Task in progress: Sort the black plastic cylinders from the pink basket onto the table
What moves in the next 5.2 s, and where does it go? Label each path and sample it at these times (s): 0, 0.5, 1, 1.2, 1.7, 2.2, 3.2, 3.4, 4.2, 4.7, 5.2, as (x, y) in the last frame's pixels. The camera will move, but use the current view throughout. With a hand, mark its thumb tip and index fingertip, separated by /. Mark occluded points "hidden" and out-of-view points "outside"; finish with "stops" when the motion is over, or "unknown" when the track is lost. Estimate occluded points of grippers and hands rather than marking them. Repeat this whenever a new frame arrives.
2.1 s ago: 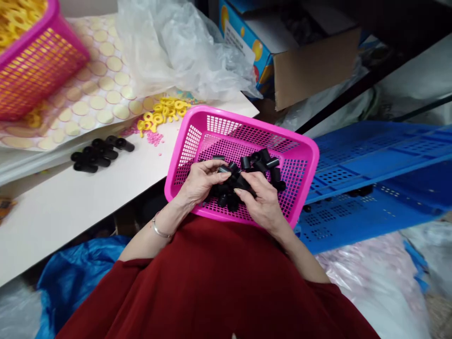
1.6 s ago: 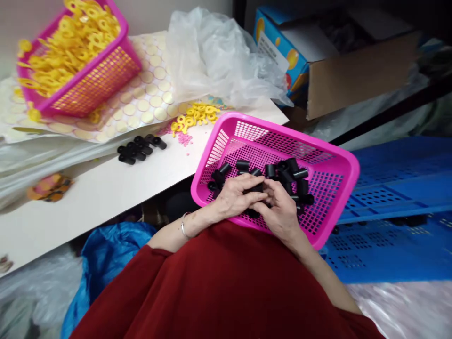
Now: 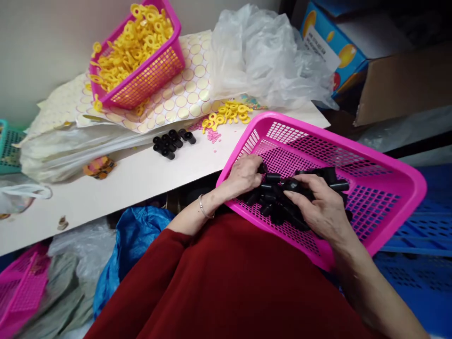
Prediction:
black plastic cylinder: (293, 186) (295, 188) (294, 190) (292, 181) (163, 160) (157, 156) (148, 149) stops
black plastic cylinder: hidden hidden hidden hidden hidden hidden (311, 195) (319, 208) (336, 217) (324, 213) (315, 213)
slim black plastic cylinder: (262, 169) (281, 173) (281, 175) hidden hidden hidden hidden hidden hidden hidden hidden
slim black plastic cylinder: hidden hidden hidden hidden hidden hidden hidden hidden (298, 211) (276, 179) (286, 203)
left hand: (261, 175)/(261, 172) (289, 171)/(284, 169) (291, 179)/(283, 168) (298, 188)/(294, 172) (175, 158)/(163, 150) (153, 153)/(147, 154) (249, 187)/(252, 188) (253, 185)/(263, 182) (301, 227)/(305, 215) (280, 186)/(283, 177) (273, 213)/(272, 210)
right hand: (286, 189)/(288, 181) (286, 190)/(290, 180) (284, 192)/(287, 184) (284, 191)/(308, 174) (292, 194)/(297, 186) (263, 174)/(263, 180) (301, 199)/(309, 187) (304, 212)/(315, 200) (315, 223)/(327, 208) (306, 218)/(318, 206) (298, 218)/(304, 203)

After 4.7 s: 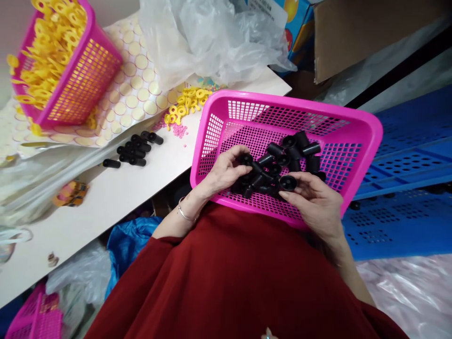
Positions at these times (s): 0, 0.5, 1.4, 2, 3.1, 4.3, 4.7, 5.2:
black plastic cylinder: (287, 184) (282, 186) (266, 183) (141, 179) (125, 166) stops
black plastic cylinder: hidden hidden hidden hidden (264, 160) (267, 182) (281, 176) (278, 178)
slim black plastic cylinder: (245, 160) (262, 181) hidden hidden hidden hidden hidden hidden
left hand: (250, 167)/(252, 157) (253, 194)/(251, 192) (258, 191)/(272, 171) (141, 186)/(138, 176) (216, 178)/(221, 180) (237, 189)/(238, 186) (228, 179)/(231, 177) (244, 181)/(248, 174)
right hand: (279, 192)/(287, 177) (272, 193)/(275, 177) (261, 192)/(264, 169) (239, 167)/(242, 162) (254, 164)/(256, 154) (260, 188)/(262, 173) (273, 182)/(279, 168) (268, 186)/(273, 171)

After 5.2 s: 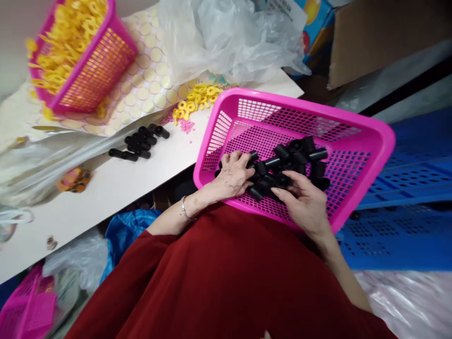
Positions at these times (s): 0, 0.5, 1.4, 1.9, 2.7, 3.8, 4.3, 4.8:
black plastic cylinder: (282, 180) (303, 179) (297, 177) (281, 173) (276, 174) (159, 144) stops
left hand: (248, 180)/(251, 174) (247, 171)/(249, 174) (275, 156)/(274, 151) (273, 156)/(269, 155) (279, 165)/(276, 161) (165, 145)/(157, 141) (222, 153)/(229, 157) (230, 155)/(234, 155)
right hand: (272, 187)/(278, 172) (290, 185)/(301, 173) (284, 182)/(297, 168) (273, 179)/(280, 166) (269, 182)/(275, 167) (255, 183)/(255, 185) (262, 193)/(260, 191) (280, 187)/(276, 175)

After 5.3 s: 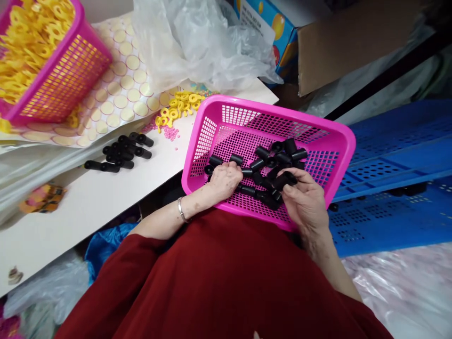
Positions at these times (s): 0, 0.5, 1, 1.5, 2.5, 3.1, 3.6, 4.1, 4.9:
black plastic cylinder: (285, 180) (278, 187) (269, 189) (200, 166) (127, 164) stops
black plastic cylinder: hidden hidden hidden hidden hidden (304, 171) (297, 176) (281, 192) (292, 186)
slim black plastic cylinder: (245, 172) (256, 184) hidden hidden hidden hidden hidden hidden hidden
left hand: (230, 175)/(235, 174) (252, 182)/(260, 181) (258, 183)/(268, 184) (206, 166)/(197, 155) (197, 157)/(199, 156) (255, 174)/(253, 179) (255, 182)/(261, 186) (239, 166)/(248, 168) (274, 196)/(276, 183)
right hand: (281, 185)/(287, 171) (266, 191)/(270, 178) (263, 193)/(262, 180) (260, 187)/(265, 172) (243, 159)/(242, 157) (292, 174)/(295, 164) (294, 181)/(292, 169) (277, 195)/(273, 186) (282, 190)/(287, 176)

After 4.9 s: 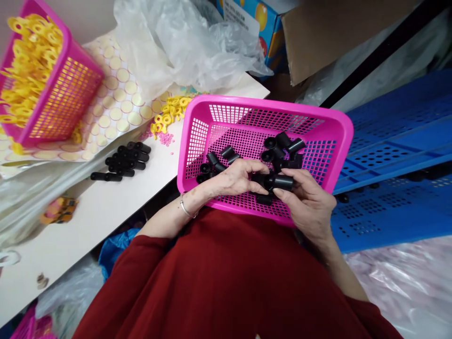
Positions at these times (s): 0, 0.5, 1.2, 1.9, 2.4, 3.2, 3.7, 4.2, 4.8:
black plastic cylinder: (284, 182) (304, 180) (295, 180) (284, 182) (267, 181) (133, 185) (138, 171) stops
black plastic cylinder: hidden hidden hidden hidden hidden hidden hidden (292, 168) (305, 176)
left hand: (268, 193)/(270, 180) (261, 180)/(263, 178) (267, 184)/(273, 172) (264, 189)/(269, 185) (270, 190)/(272, 186) (145, 180)/(138, 182) (149, 171)/(133, 169) (237, 155)/(244, 155) (257, 187)/(257, 183)
right hand: (275, 187)/(278, 172) (295, 187)/(306, 172) (286, 185)/(294, 171) (279, 186)/(277, 170) (267, 188)/(267, 166) (261, 182)/(257, 171) (234, 173)/(232, 175) (282, 172)/(291, 162) (294, 182)/(306, 166)

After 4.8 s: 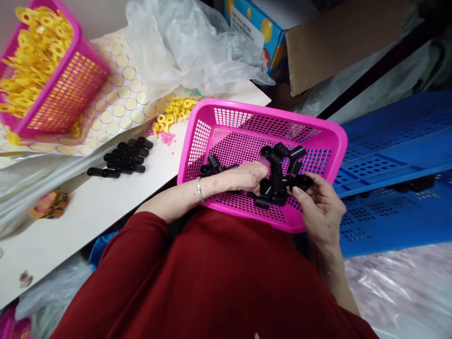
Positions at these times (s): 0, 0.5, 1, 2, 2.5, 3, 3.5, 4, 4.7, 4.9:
black plastic cylinder: (302, 182) (298, 184) (320, 188) (293, 187) (276, 185) (273, 179) (163, 154) (161, 150) stops
slim black plastic cylinder: hidden hidden (293, 182) (272, 170) (265, 170) hidden hidden hidden hidden hidden
left hand: (255, 190)/(256, 186) (253, 174)/(258, 175) (273, 195)/(281, 201) (276, 179)/(280, 165) (268, 173)/(266, 163) (276, 188)/(277, 173) (176, 154)/(161, 145) (174, 148)/(166, 139) (250, 180)/(250, 181) (254, 185)/(260, 178)
right hand: (292, 187)/(303, 172) (290, 191)/(299, 175) (307, 194)/(321, 178) (286, 193)/(291, 179) (269, 191)/(270, 177) (268, 188)/(276, 175) (294, 177)/(293, 172) (279, 191)/(276, 191) (274, 195)/(276, 188) (272, 192)/(270, 186)

